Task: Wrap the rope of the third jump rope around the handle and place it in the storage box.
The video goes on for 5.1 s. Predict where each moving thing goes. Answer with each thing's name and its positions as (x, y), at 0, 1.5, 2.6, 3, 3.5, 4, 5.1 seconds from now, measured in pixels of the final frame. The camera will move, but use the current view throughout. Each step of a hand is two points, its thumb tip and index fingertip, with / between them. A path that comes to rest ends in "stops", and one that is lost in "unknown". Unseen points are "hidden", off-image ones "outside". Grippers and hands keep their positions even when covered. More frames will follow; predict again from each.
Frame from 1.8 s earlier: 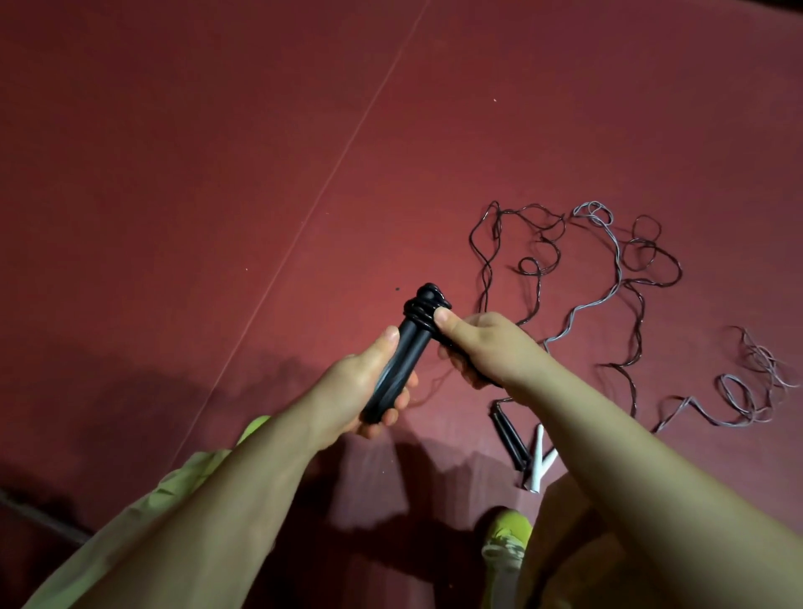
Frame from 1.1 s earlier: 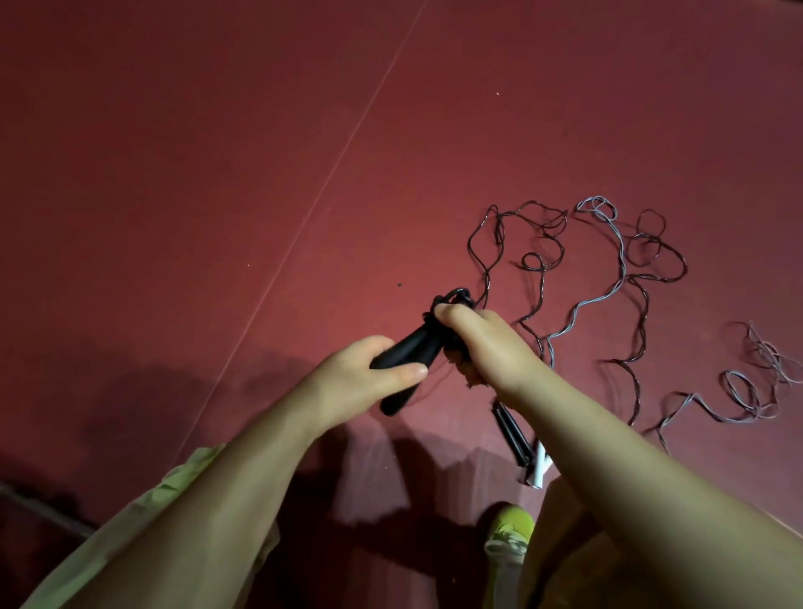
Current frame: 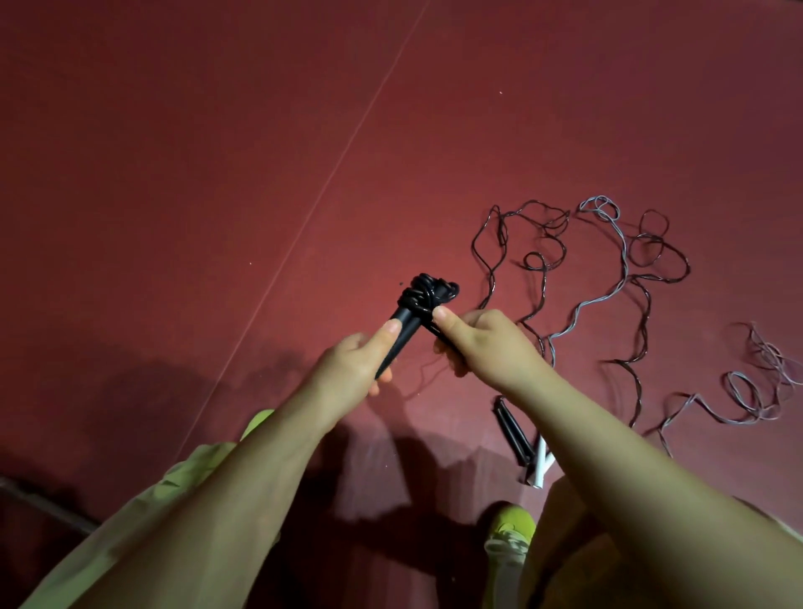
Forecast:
black jump rope with thick black handles: (409, 321) (411, 329) (416, 341) (409, 342) (410, 334) (428, 349) (413, 330)
left hand: (399, 313)/(396, 361) (398, 320)/(405, 366) (399, 316)/(438, 392) (398, 320)/(424, 383) (412, 342)/(389, 356) (418, 333)/(450, 387) (402, 322)/(398, 368)
right hand: (433, 304)/(439, 351) (432, 308)/(448, 361) (430, 304)/(417, 335) (432, 303)/(428, 363) (428, 299)/(419, 363) (437, 319)/(451, 344) (436, 307)/(444, 375)

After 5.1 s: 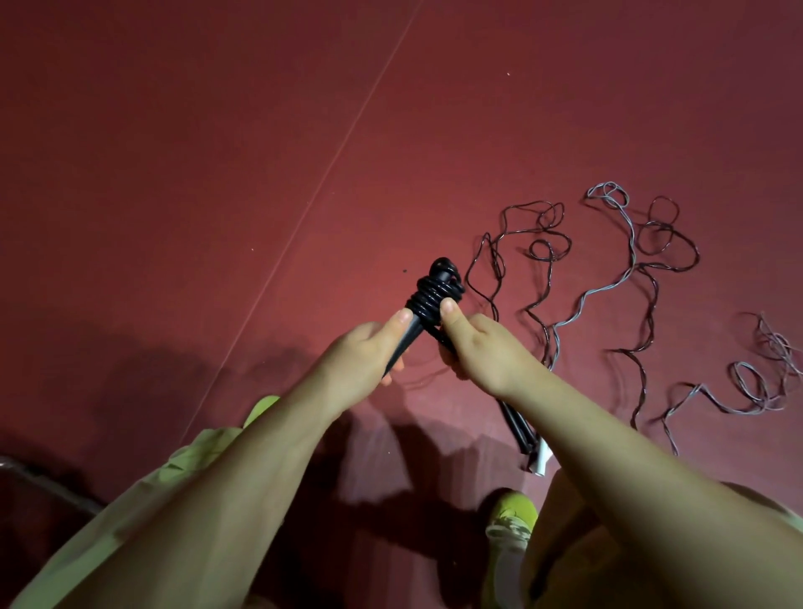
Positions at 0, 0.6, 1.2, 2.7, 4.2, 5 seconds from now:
black jump rope with thick black handles: (418, 315) (437, 328) (434, 318) (437, 326) (428, 322) (424, 324)
left hand: (407, 307)/(403, 355) (428, 321)/(447, 368) (408, 301)/(450, 373) (414, 307)/(467, 398) (430, 346)/(391, 340) (403, 302)/(432, 381)
right hand: (442, 292)/(449, 362) (444, 294)/(450, 338) (454, 274)/(457, 344) (448, 306)/(419, 342) (417, 308)/(430, 347) (429, 304)/(430, 343)

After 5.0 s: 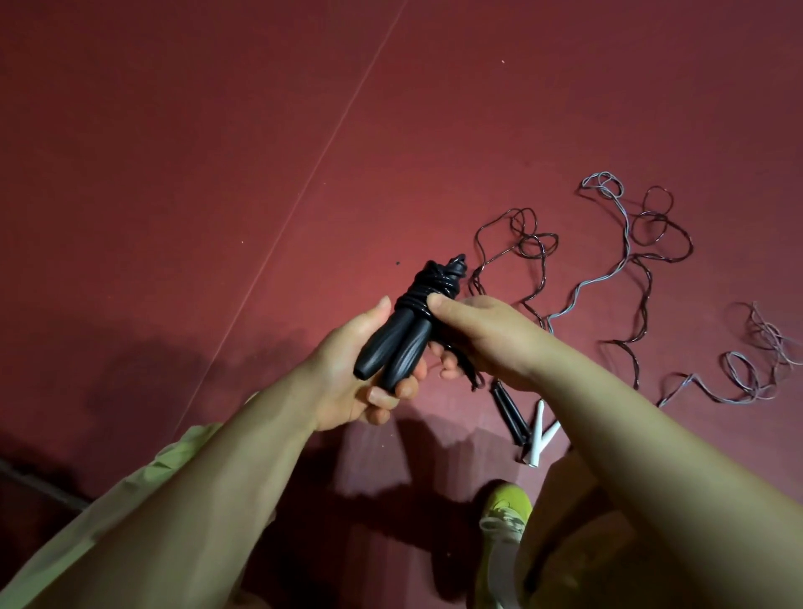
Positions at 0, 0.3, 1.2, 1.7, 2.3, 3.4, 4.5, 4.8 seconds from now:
black jump rope with thick black handles: (414, 318) (413, 319) (431, 320) (424, 317) (414, 311) (430, 306) (430, 321) (428, 318)
left hand: (392, 295)/(422, 376) (390, 297)/(420, 372) (436, 340)/(430, 365) (392, 297)/(429, 379) (390, 294)/(404, 361) (381, 291)/(457, 377) (417, 327)/(398, 351) (427, 350)/(404, 336)
right hand: (419, 297)/(420, 337) (419, 293)/(431, 346) (431, 287)/(449, 338) (422, 285)/(428, 347) (420, 298)/(440, 375) (435, 286)/(426, 345) (428, 295)/(443, 371) (417, 300)/(431, 351)

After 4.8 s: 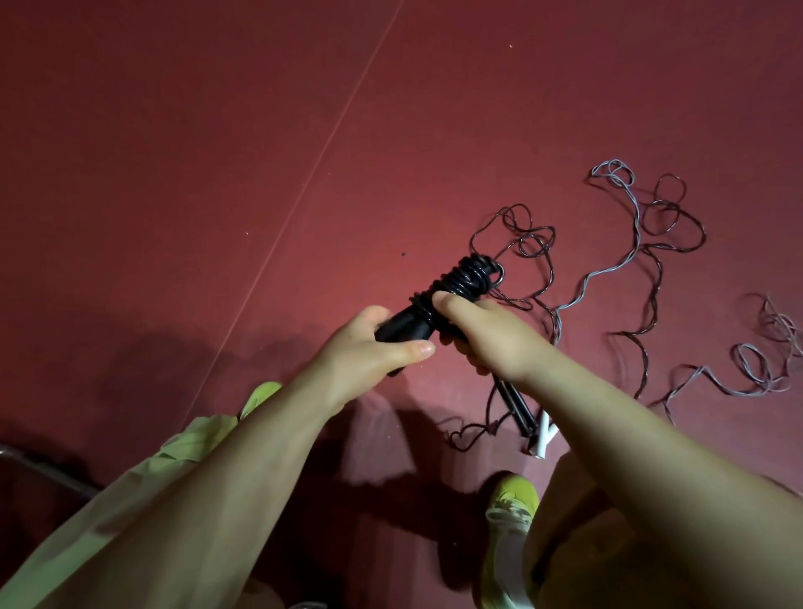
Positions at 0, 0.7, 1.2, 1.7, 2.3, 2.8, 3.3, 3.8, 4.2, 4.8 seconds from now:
black jump rope with thick black handles: (437, 308) (428, 312) (421, 316) (425, 311) (441, 302) (428, 315) (426, 312) (437, 323) (424, 323) (421, 319)

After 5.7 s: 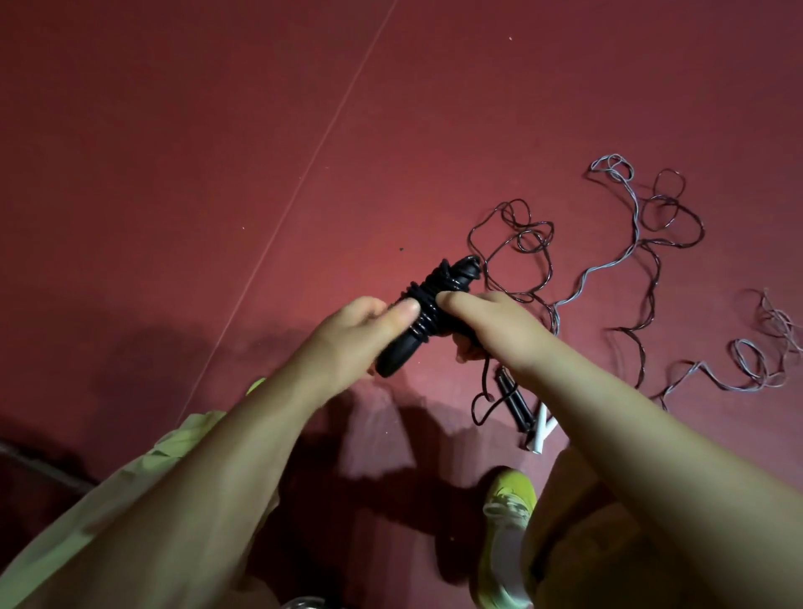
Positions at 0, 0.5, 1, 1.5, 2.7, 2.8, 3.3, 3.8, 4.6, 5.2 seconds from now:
black jump rope with thick black handles: (428, 311) (408, 313) (417, 315) (417, 327) (414, 318) (416, 317) (416, 324) (421, 312) (403, 320) (402, 338)
left hand: (423, 301)/(404, 321) (393, 294)/(434, 361) (397, 302)/(402, 344) (432, 353)/(394, 339) (400, 291)/(409, 360) (406, 303)/(395, 357) (433, 343)/(390, 345) (397, 301)/(434, 337) (396, 301)/(416, 325) (428, 366)/(414, 300)
right hand: (434, 292)/(432, 330) (431, 291)/(429, 323) (430, 303)/(440, 344) (420, 305)/(436, 334) (425, 316)/(450, 346) (423, 312)/(452, 346) (421, 305)/(443, 346) (441, 281)/(459, 313) (432, 301)/(454, 329) (420, 318)/(429, 331)

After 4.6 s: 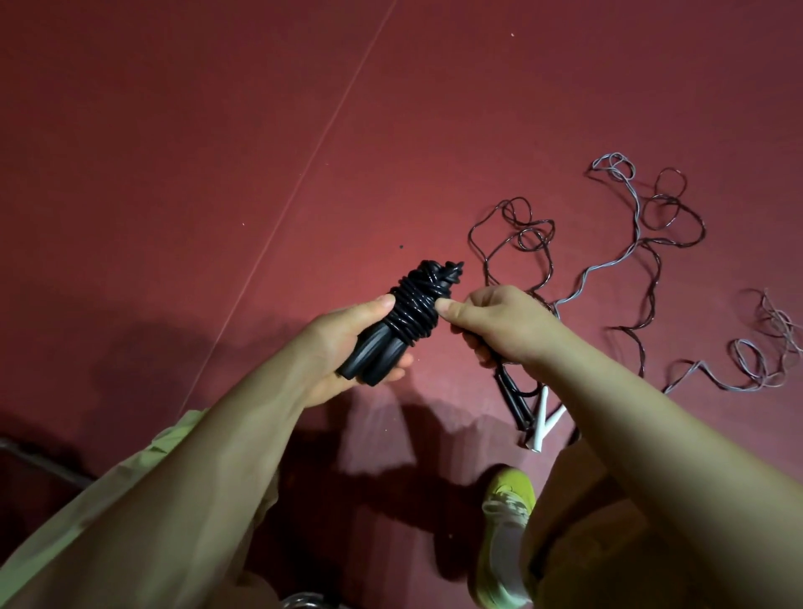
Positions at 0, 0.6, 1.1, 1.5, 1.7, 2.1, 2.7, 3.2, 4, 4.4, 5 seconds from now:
black jump rope with thick black handles: (404, 318) (403, 335) (389, 322) (376, 320) (376, 319) (385, 321) (393, 331) (397, 334) (403, 352) (405, 350) (405, 331)
left hand: (397, 298)/(417, 323) (429, 363)/(415, 297) (417, 337)/(392, 268) (408, 326)/(383, 281) (411, 325)/(387, 286) (406, 328)/(391, 274) (422, 347)/(408, 282) (421, 352)/(414, 291) (420, 380)/(432, 313) (424, 384)/(434, 306) (428, 358)/(426, 291)
right hand: (433, 298)/(455, 326) (421, 315)/(430, 328) (431, 301)/(420, 316) (433, 323)/(436, 306) (443, 285)/(461, 304) (453, 291)/(440, 290) (447, 277)/(450, 279) (446, 285)/(435, 290) (450, 301)/(444, 318) (440, 305)/(442, 319) (441, 296)/(426, 283)

